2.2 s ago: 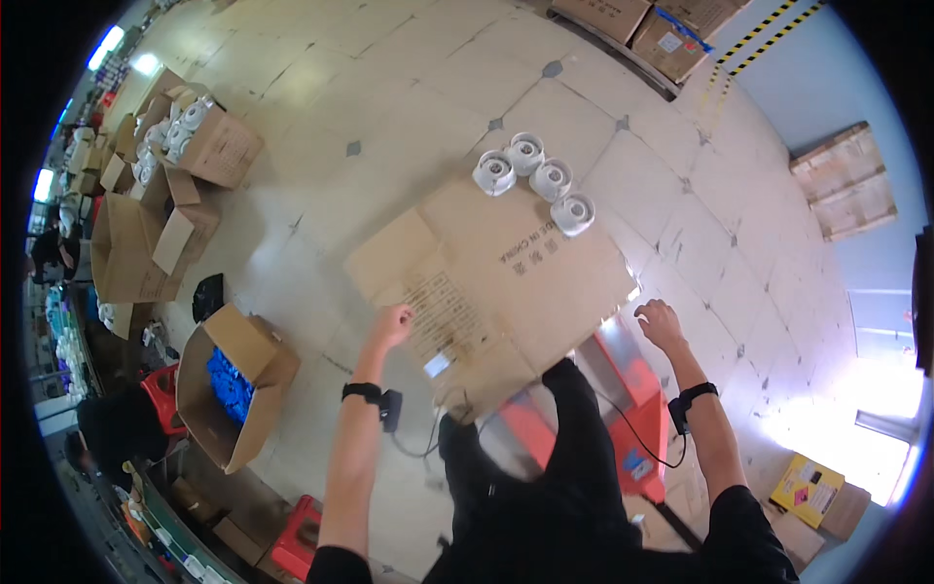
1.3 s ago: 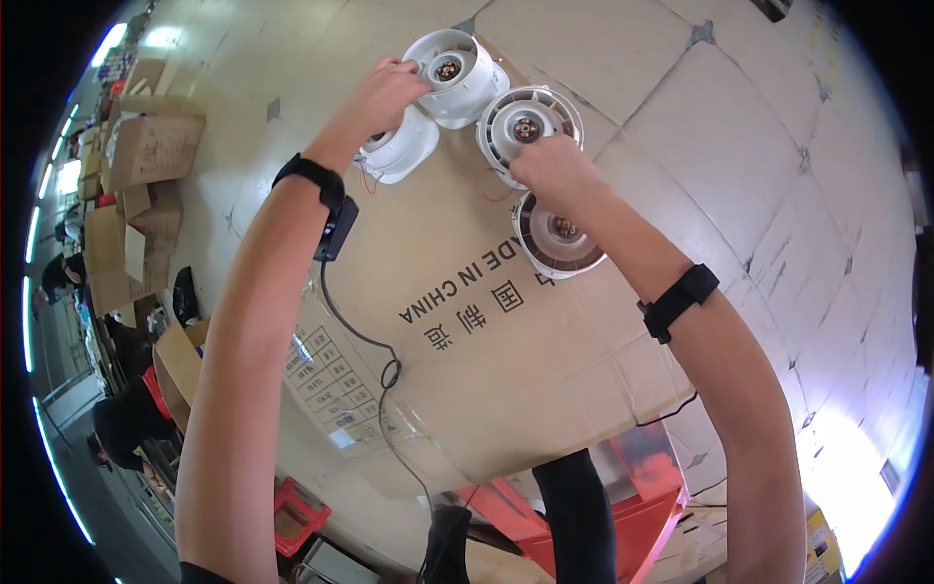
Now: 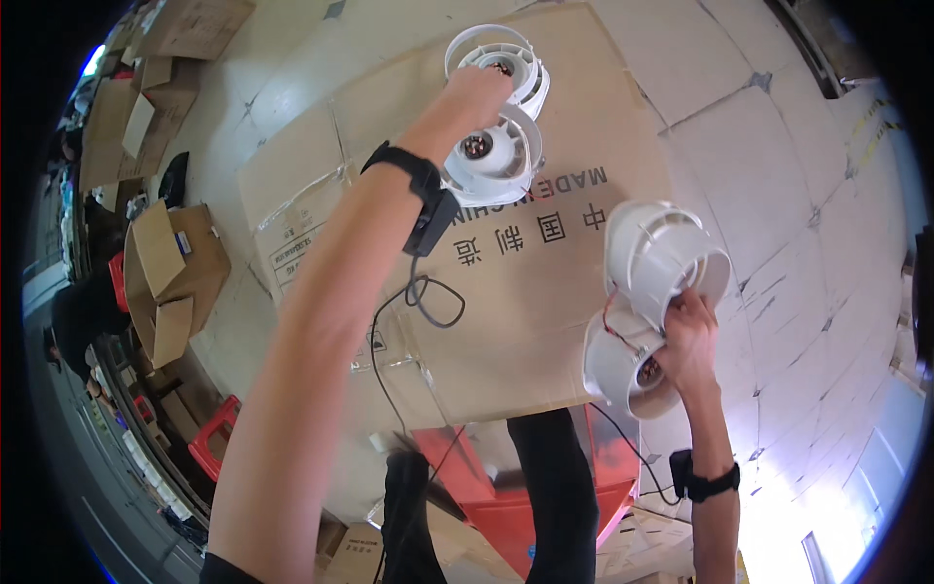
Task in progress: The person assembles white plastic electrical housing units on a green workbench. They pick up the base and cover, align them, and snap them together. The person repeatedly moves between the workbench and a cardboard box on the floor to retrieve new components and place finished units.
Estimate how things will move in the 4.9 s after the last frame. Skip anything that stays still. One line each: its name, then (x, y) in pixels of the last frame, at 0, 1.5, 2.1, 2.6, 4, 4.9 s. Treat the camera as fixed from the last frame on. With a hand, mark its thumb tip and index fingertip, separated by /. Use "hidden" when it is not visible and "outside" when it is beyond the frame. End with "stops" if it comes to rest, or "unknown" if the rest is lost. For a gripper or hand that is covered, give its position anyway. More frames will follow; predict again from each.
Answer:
pair of white fan housings: (493, 120) (254, 578) (204, 549) (161, 510) (129, 431) (130, 432)
pair of white fan housings: (654, 307) (146, 497) (127, 452) (123, 416) stops
left hand: (488, 115)/(491, 100) (259, 576)/(256, 572) (206, 548)/(205, 546) (161, 511)/(163, 509) (124, 434)/(126, 433) (165, 492)/(166, 490)
right hand: (656, 335)/(655, 315) (149, 490)/(143, 479) (126, 445)/(126, 443) (122, 413)/(119, 408) (125, 412)/(126, 410) (125, 398)/(128, 396)

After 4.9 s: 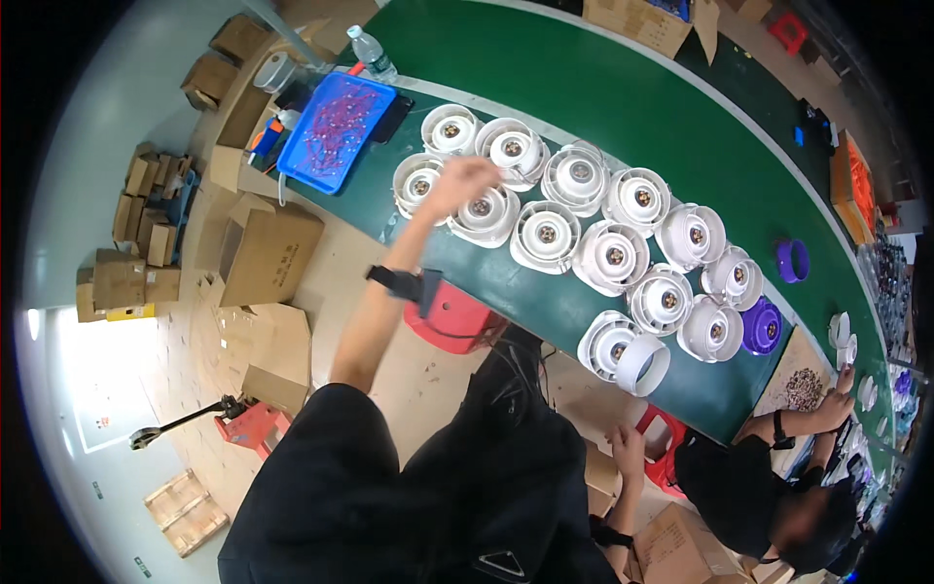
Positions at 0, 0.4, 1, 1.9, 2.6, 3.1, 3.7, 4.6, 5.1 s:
white ring cover with wire: (419, 185) (419, 185) (419, 185) (414, 183) (404, 107) (418, 61) (459, 88) stops
white motor base: (419, 190) (419, 190) (419, 190) (419, 190) (419, 190) (419, 190) (400, 201) (521, 73) (492, 108)
left hand: (495, 176)/(500, 177) (379, 194)/(375, 204) (415, 213)/(413, 179) (388, 200)/(386, 198) (384, 59)/(389, 63) (408, 65)/(404, 58) (394, 236)/(398, 206) (512, 78)/(528, 48) (469, 101)/(489, 82)
right hand: (615, 428)/(613, 424) (574, 450)/(573, 447) (529, 329)/(526, 322) (459, 289)/(463, 290) (445, 277)/(444, 273) (451, 278)/(450, 273) (449, 282)/(447, 274) (434, 275)/(437, 271) (446, 281)/(445, 269)

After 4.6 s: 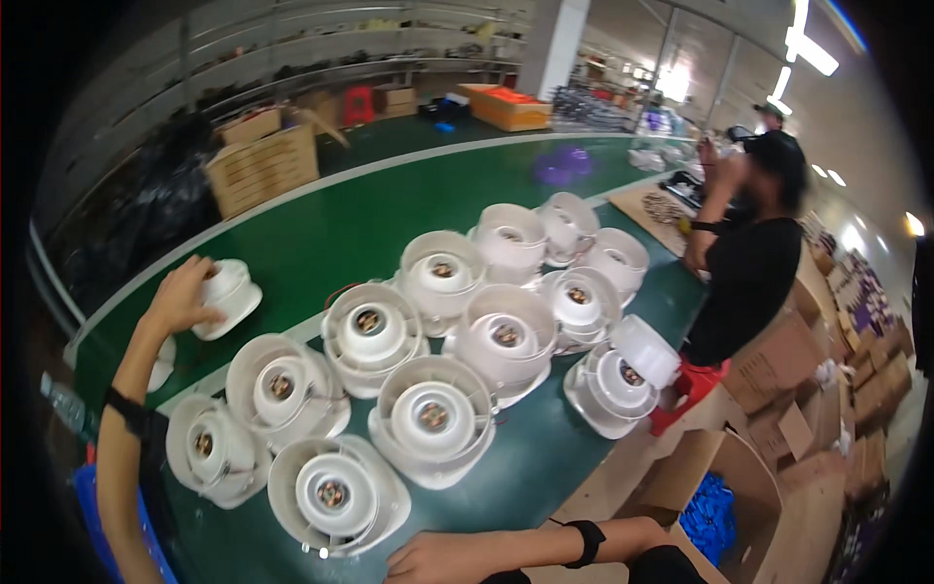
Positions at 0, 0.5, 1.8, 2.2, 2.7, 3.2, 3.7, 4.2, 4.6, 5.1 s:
white motor base: (223, 296) (270, 283) stops
white ring cover with wire: (209, 444) (209, 444) (166, 399) (195, 365) (206, 379) (287, 447) (268, 434) (300, 451) (300, 450) (241, 398)
left hand: (222, 320)/(212, 271) (193, 366)/(197, 325) (121, 396)/(109, 349) (90, 445)/(61, 321) (151, 439)/(112, 360) (281, 543)/(258, 516) (154, 450)/(149, 415) (167, 430)/(170, 459) (140, 426)/(148, 451) (222, 482)/(133, 338)
right hand: outside outside/(402, 582) (260, 421)/(231, 353) (217, 373)/(239, 292) (236, 430)/(250, 341) (366, 492)/(341, 461) (327, 492)/(319, 451) (376, 507)/(366, 458) (383, 514)/(367, 457) (275, 478)/(294, 401)

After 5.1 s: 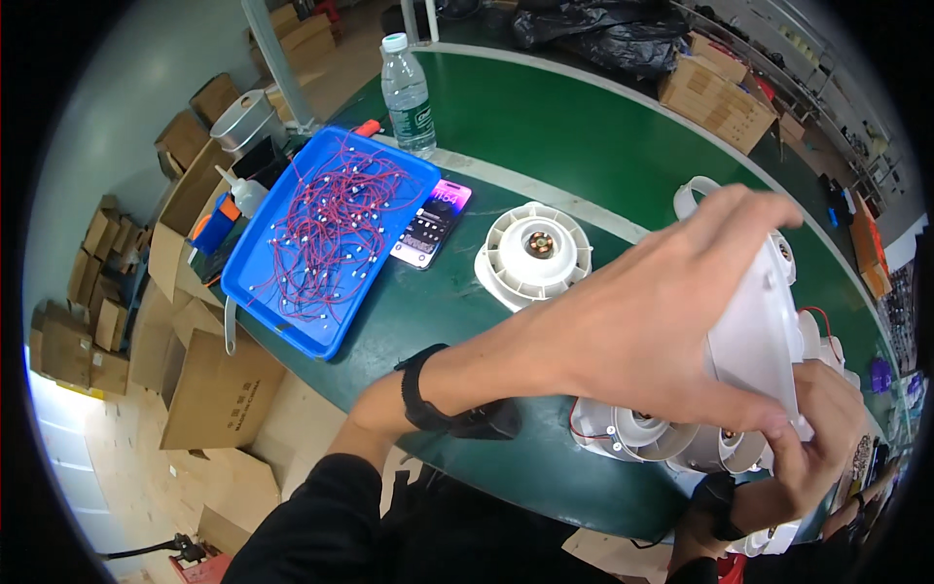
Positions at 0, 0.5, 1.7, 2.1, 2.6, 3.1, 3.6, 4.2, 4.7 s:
white ring cover with wire: (759, 339) (762, 348) (544, 136) stops
white motor base: (536, 255) (536, 255) (546, 260) (597, 210) (647, 176) (702, 221) stops
white ring cover with wire: (642, 426) (642, 426) (642, 426) (642, 426) (642, 426) (642, 426) (650, 409) (806, 311) (768, 351)
left hand: (759, 412)/(782, 226) (806, 270)/(769, 259) (543, 206)/(530, 202) (561, 179)/(551, 172) (623, 198)/(608, 165) (667, 289)/(653, 240) (652, 344)/(678, 327) (762, 261)/(794, 206) (822, 353)/(825, 267)
right hand: (756, 427)/(788, 388) (798, 410)/(820, 402) (798, 376)/(809, 339) (790, 377)/(796, 342) (784, 387)/(786, 342) (788, 406)/(786, 351) (785, 410)/(784, 353) (876, 355)/(818, 312) (719, 430)/(760, 420)

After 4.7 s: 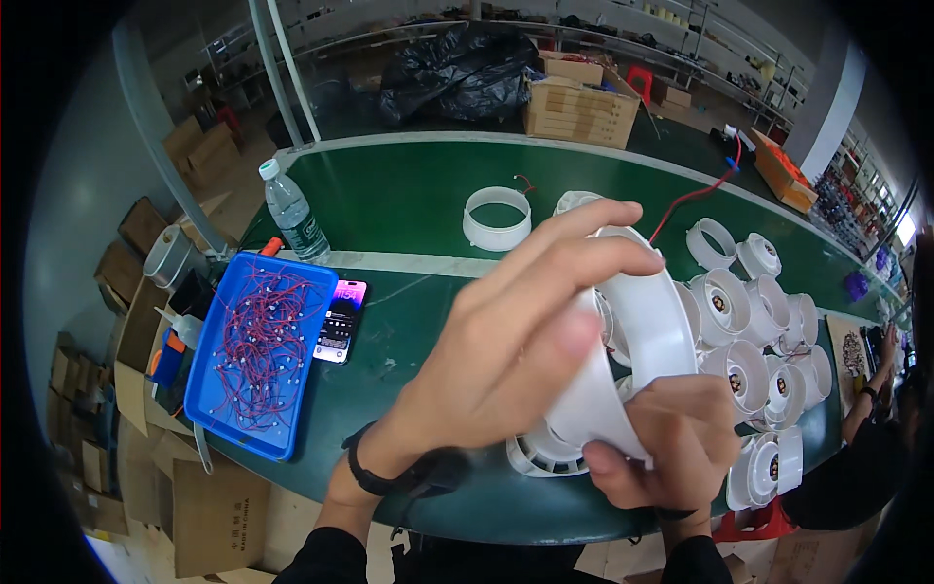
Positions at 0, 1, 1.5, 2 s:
white ring cover with wire: (620, 343) (595, 279) (583, 307) (561, 303)
left hand: (605, 342)/(631, 248) (552, 240)/(564, 209) (544, 247)/(552, 163) (534, 307)/(508, 254)
right hand: (583, 431)/(613, 412) (660, 431)/(710, 240) (658, 307)/(642, 307) (674, 302)/(642, 288)

